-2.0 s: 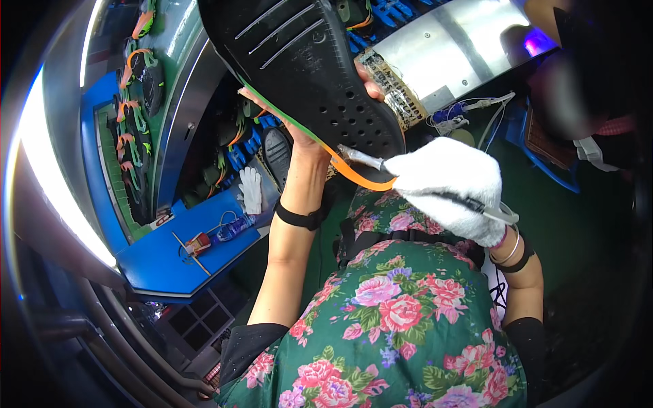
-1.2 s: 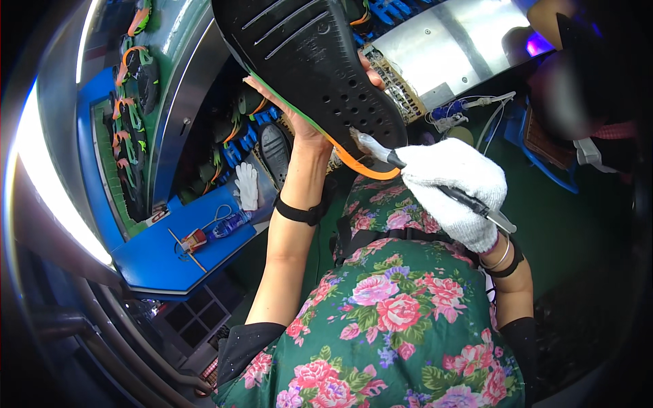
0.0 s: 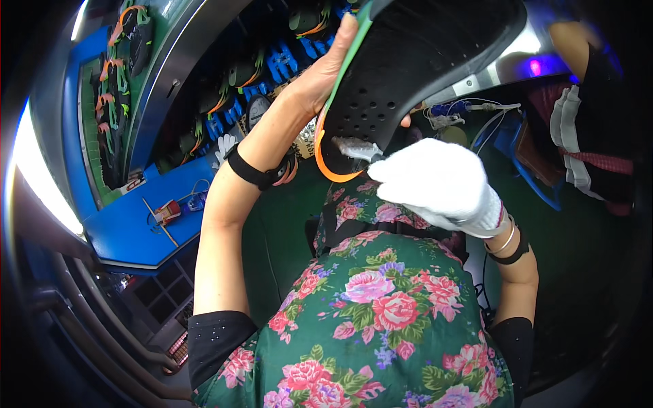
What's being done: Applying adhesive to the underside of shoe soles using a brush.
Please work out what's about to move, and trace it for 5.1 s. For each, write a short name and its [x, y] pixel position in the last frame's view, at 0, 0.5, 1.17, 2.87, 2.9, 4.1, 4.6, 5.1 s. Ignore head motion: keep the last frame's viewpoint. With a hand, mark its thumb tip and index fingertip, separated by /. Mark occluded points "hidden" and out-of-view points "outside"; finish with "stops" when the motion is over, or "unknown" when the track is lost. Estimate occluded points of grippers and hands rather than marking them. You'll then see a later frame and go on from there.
adhesive brush with feed tube: [388, 162] [402, 137] [414, 124] [371, 88] [365, 100] [403, 138] [382, 173] [374, 172]
black sole with orange and green trim: [403, 66] [368, 82] [367, 77] [351, 28] [349, 27] [374, 26] [376, 11] [390, 17]
left hand: [303, 9]/[416, 48] [327, 54]/[376, 65] [283, 80]/[334, 73] [299, 61]/[382, 38] [295, 60]/[387, 33] [278, 36]/[404, 18] [282, 17]/[407, 17] [326, 13]/[372, 19]
right hand: [398, 205]/[379, 192] [407, 155]/[406, 141] [409, 143]/[409, 119] [391, 138]/[380, 105] [384, 147]/[372, 116] [407, 176]/[401, 167] [396, 198]/[379, 187] [395, 202]/[376, 188]

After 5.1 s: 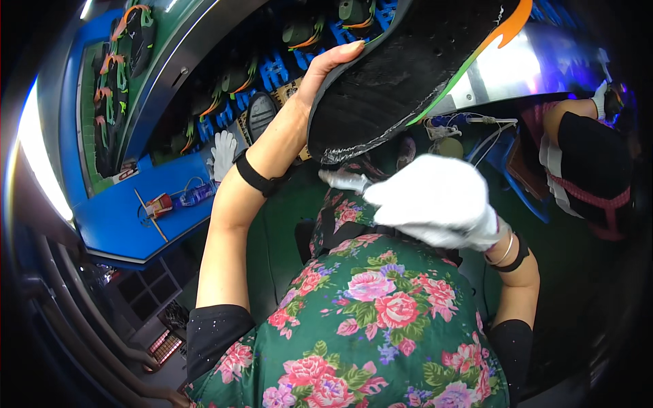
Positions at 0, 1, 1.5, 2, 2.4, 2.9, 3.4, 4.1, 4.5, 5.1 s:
adhesive brush with feed tube: [377, 191] [469, 90] [426, 118] [440, 127] [467, 121] [395, 105] [382, 81] [385, 43] [359, 72] [394, 76]
black sole with orange and green trim: [410, 69] [173, 2] outside outside stops
black sole with orange and green trim: hidden hidden hidden hidden outside [358, 156] [340, 122] [370, 111] [366, 94] [372, 89]
left hand: [345, 38]/[387, 49] [141, 52]/outside [176, 20]/outside outside [153, 59]/[147, 47] [304, 82]/[354, 81] [292, 107]/[387, 99] [316, 101]/[393, 75] [306, 96]/[374, 68] [308, 93]/[376, 72]
right hand: [393, 217]/[379, 205] [475, 100]/[478, 88] [424, 124]/[423, 110] [435, 134]/[435, 120] [470, 130]/[473, 116] [414, 118]/[413, 95] [396, 107]/[388, 77] [391, 109]/[369, 81] [378, 122]/[356, 100] [402, 131]/[389, 104]

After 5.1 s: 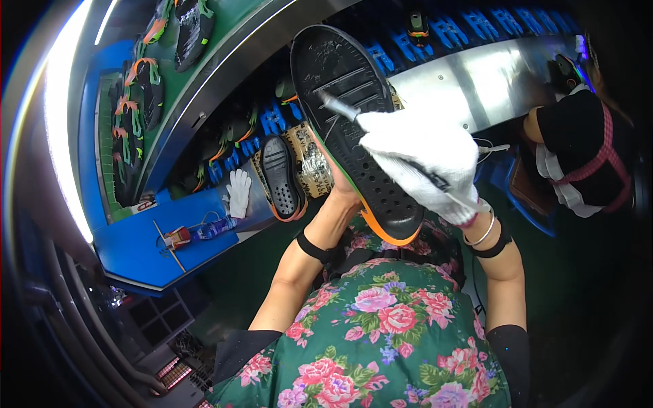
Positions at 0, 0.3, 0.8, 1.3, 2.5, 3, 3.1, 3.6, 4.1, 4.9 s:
adhesive brush with feed tube: [367, 123] [365, 151] [371, 177] [385, 174] [390, 188] [393, 189] [382, 190] [411, 184] [410, 196] [413, 200]
black sole with orange and green trim: [354, 135] [347, 134] [346, 120] [330, 117] [316, 97] [312, 91] [314, 92] [327, 96] [325, 102] [353, 102]
left hand: [307, 138]/[363, 114] [299, 135]/[362, 108] [290, 129]/[373, 112] [277, 119]/[363, 101] [251, 117]/[347, 73] [244, 120]/[342, 67] [247, 118]/[343, 65] [267, 120]/[361, 85] [286, 111]/[369, 97] [312, 103]/[388, 96]
right hand: [380, 167]/[364, 148] [383, 178]/[368, 160] [379, 203]/[365, 190] [395, 203]/[385, 190] [405, 208]/[399, 196] [404, 218]/[393, 203] [399, 221]/[386, 209] [420, 205]/[419, 191] [420, 218]/[422, 209] [421, 214]/[421, 205]

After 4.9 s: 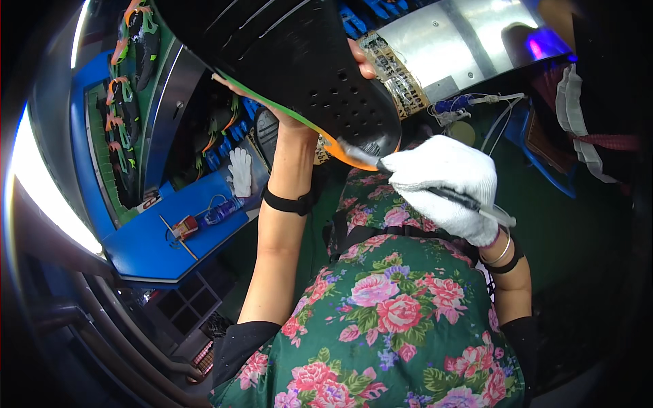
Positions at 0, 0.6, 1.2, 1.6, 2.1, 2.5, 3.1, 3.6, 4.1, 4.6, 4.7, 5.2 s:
adhesive brush with feed tube: [393, 169] [388, 163] [382, 186] [381, 169] [373, 195] [373, 186] [408, 162] [427, 104] [418, 120] [465, 116] [469, 103] [443, 28]
black sole with orange and green trim: [298, 63] [341, 71] [396, 84] [400, 104] [383, 100] [380, 93] [404, 123] [391, 120] [394, 110] [404, 81] [411, 82] [428, 88]
left hand: [249, 76]/[344, 47] [249, 45]/[367, 23] [340, 30]/[410, 62] [381, 46]/[413, 78] [348, 43]/[403, 81] [315, 50]/[404, 70] [356, 70]/[410, 87] [342, 83]/[413, 104] [362, 102]/[399, 109] [338, 93]/[432, 67] [352, 88]/[432, 73] [374, 97]/[436, 91]
right hand: [406, 186]/[402, 176] [403, 200]/[390, 193] [406, 213]/[385, 208] [405, 208]/[379, 204] [405, 224]/[381, 224] [411, 223]/[378, 210] [428, 172]/[420, 155] [445, 118]/[441, 104] [441, 142]/[430, 124] [475, 145]/[482, 134] [479, 137]/[486, 125] [457, 96]/[436, 65]

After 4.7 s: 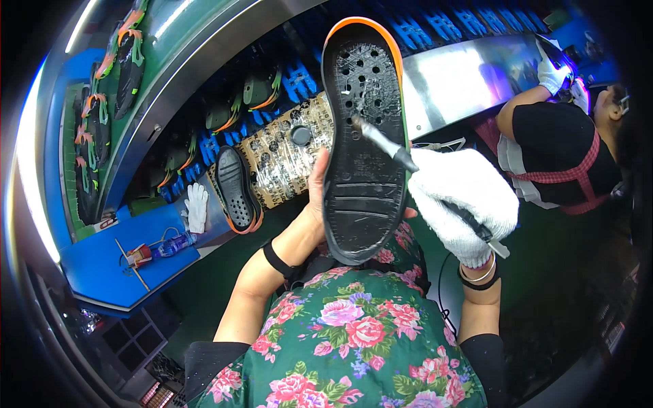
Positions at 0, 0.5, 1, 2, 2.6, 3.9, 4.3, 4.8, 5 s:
adhesive brush with feed tube: [407, 161] [394, 103] [359, 153] [378, 149] [379, 149] [379, 158] [366, 194] [368, 192] [357, 207]
black sole with orange and green trim: [363, 141] [377, 145] [363, 137] [347, 119] [361, 121] [330, 97] [330, 94] [341, 101] [346, 104]
left hand: [315, 143]/[382, 132] [331, 151]/[384, 147] [329, 142]/[382, 142] [312, 120]/[382, 101] [321, 125]/[389, 113] [304, 96]/[372, 79] [276, 102]/[358, 71] [277, 90]/[374, 84] [284, 84]/[375, 84]
right hand: [414, 186]/[419, 178] [398, 155]/[384, 134] [386, 191]/[371, 171] [395, 186]/[387, 175] [383, 195]/[372, 176] [389, 195]/[386, 180] [380, 218]/[371, 206] [380, 215]/[373, 203] [374, 232]/[361, 221]

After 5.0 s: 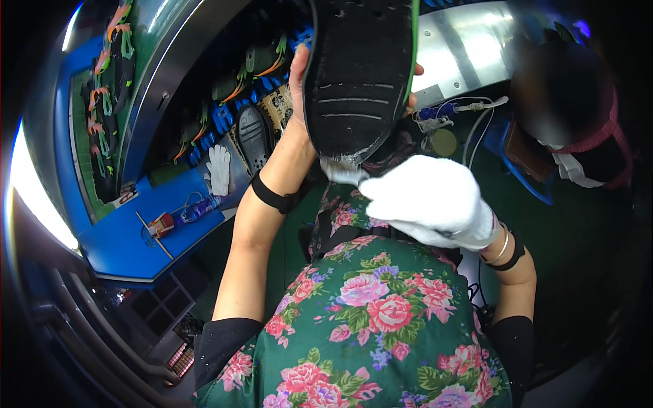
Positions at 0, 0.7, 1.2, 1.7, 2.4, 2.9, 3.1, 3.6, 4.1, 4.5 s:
adhesive brush with feed tube: [372, 185] [368, 184] [446, 80] [388, 171] [433, 142] [380, 125] [386, 122] [379, 119] [401, 112] [423, 117]
black sole with orange and green trim: [359, 59] [400, 59] [386, 89] [374, 67] [242, 68] [133, 43] [138, 41] [154, 17] [151, 8] [151, 8]
left hand: [280, 41]/[396, 35] [332, 39]/[377, 48] [341, 69]/[405, 77] [325, 56]/[399, 64] [189, 115]/[267, 47] [126, 87]/[150, 41] [133, 105]/[158, 71] [171, 8]/[117, 37] outside unknown
right hand: [391, 213]/[375, 203] [389, 205]/[374, 194] [451, 101]/[449, 86] [399, 187]/[393, 175] [447, 151]/[436, 134] [389, 127]/[385, 115] [392, 125]/[387, 113] [387, 120]/[383, 109] [408, 112]/[404, 101] [426, 118]/[423, 107]

